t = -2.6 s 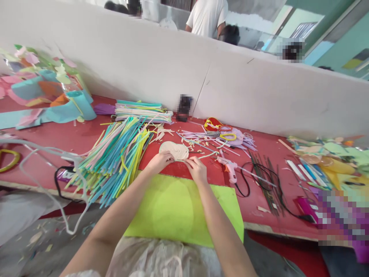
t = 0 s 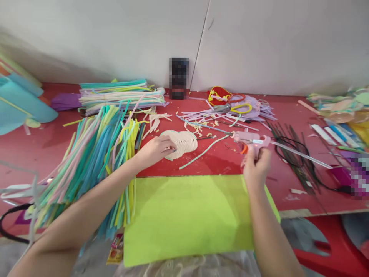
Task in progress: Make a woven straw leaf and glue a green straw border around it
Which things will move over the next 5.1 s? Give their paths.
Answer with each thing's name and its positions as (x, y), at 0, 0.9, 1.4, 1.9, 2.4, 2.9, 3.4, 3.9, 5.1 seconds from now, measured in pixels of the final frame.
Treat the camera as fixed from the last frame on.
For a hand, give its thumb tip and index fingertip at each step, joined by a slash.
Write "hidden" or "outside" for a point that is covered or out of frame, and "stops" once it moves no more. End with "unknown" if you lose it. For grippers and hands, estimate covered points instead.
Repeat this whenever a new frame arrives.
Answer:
pink hot glue gun: (253, 142) (201, 163) (201, 163) (202, 164) (203, 163) (205, 163) (207, 161) (209, 160) (212, 159)
left hand: (174, 148)/(177, 150) (174, 154)/(177, 153) (174, 154)/(179, 153) (174, 154)/(179, 153) (169, 162)/(180, 154) (166, 155)/(181, 148) (171, 153)/(182, 146) stops
right hand: (249, 148)/(252, 149) (197, 173)/(207, 166) (198, 173)/(206, 166) (199, 173)/(208, 167) (199, 173)/(207, 167) (200, 173)/(209, 167) (201, 171)/(211, 167) (201, 170)/(212, 166) (205, 170)/(214, 167)

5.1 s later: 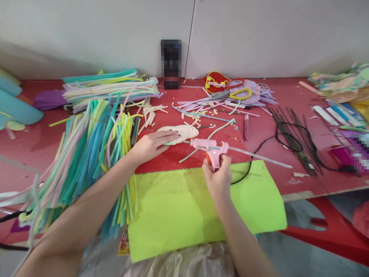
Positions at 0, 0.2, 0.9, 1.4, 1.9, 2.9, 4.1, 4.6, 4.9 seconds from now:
cream woven straw leaf: (179, 134) (179, 134) (178, 134) (178, 134) (178, 134) (179, 134) (180, 141) (179, 141) (177, 139)
pink hot glue gun: (212, 149) (212, 149) (213, 149) (214, 149) (214, 148) (218, 149) (250, 138) stops
left hand: (169, 144)/(179, 137) (169, 144)/(179, 137) (169, 144)/(180, 137) (168, 145)/(180, 138) (168, 145)/(179, 138) (168, 144)/(179, 138) (169, 152)/(182, 151) (167, 159)/(178, 149) (170, 159)/(173, 156)
right hand: (205, 161)/(216, 157) (206, 161)/(216, 157) (207, 160)/(216, 156) (208, 159)/(217, 156) (210, 159)/(217, 156) (212, 159)/(220, 156) (248, 147)/(254, 147) (220, 148)/(217, 144) (194, 154)/(191, 153)

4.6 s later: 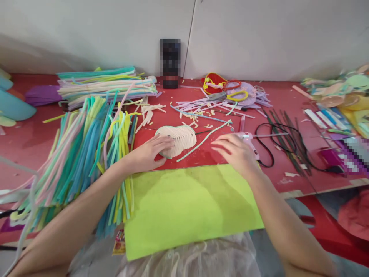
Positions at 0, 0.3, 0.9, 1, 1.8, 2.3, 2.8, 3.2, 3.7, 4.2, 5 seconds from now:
light green straw: (204, 141) (198, 136) (193, 135) (193, 135) (190, 136) (190, 136) (190, 137) (190, 137) (191, 137) (192, 137) (193, 136)
left hand: (165, 158)/(175, 148) (167, 158)/(171, 155) (170, 160)/(170, 153) (170, 160)/(170, 153) (170, 155)/(170, 153) (170, 157)/(172, 154) (170, 156)/(171, 155) (171, 156)/(172, 155) (170, 156)/(172, 155) (171, 156)/(177, 154) (172, 155)/(178, 155)
right hand: (216, 148)/(213, 144) (191, 153)/(188, 153) (189, 153)/(187, 155) (189, 153)/(187, 155) (190, 153)/(186, 155) (187, 153)/(185, 152) (188, 154)/(185, 153) (188, 153)/(185, 152) (189, 152)/(185, 152) (189, 152)/(185, 152) (188, 151)/(183, 150)

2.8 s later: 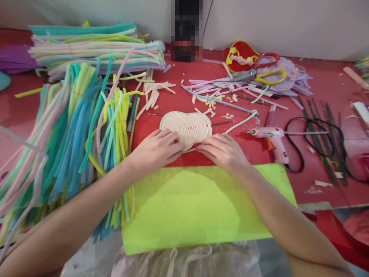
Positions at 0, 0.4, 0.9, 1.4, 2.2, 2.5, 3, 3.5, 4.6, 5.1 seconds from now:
left hand: (179, 152)/(179, 150) (179, 152)/(181, 150) (179, 151)/(181, 150) (180, 151)/(187, 149) (182, 151)/(189, 151) (181, 151)/(189, 151) (182, 151)/(189, 151) (182, 151)/(190, 150) (184, 151)/(192, 151) (183, 151)/(187, 150)
right hand: (202, 151)/(197, 149) (202, 150)/(198, 149) (203, 149)/(197, 148) (203, 148)/(197, 148) (201, 147)/(196, 145) (200, 146)/(195, 139) (198, 146)/(194, 144) stops

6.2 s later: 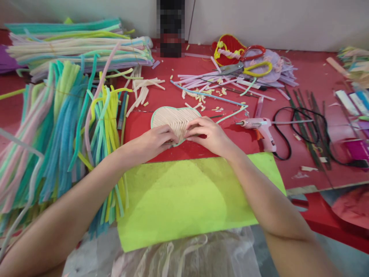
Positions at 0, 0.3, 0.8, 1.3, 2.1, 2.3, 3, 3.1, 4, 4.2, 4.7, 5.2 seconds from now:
light green straw: (213, 125) (213, 125) (212, 125) (213, 125) (213, 125) (213, 125) (212, 125) (212, 125) (214, 126) (214, 127) (216, 132) (217, 134)

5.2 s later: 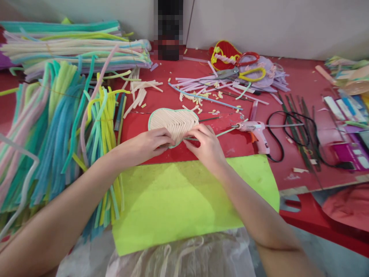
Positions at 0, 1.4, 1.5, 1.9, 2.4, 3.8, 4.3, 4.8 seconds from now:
cream woven straw leaf: (174, 126) (173, 126) (174, 127) (172, 127) (169, 127) (164, 122) stops
light green straw: (213, 136) (212, 135) (213, 134) (213, 132) (213, 132) (205, 131) stops
left hand: (169, 148)/(174, 148) (163, 139)/(172, 138) (159, 130)/(166, 126) (153, 123)/(151, 110) (152, 125)/(149, 109) (172, 138)/(177, 136) (172, 138)/(178, 135) (171, 139)/(181, 132)
right hand: (186, 140)/(184, 138) (186, 139)/(183, 137) (186, 139)/(183, 137) (186, 140)/(184, 137) (184, 140)/(182, 139) (188, 136)/(187, 134) (192, 135)/(188, 131) (195, 132)/(193, 134)

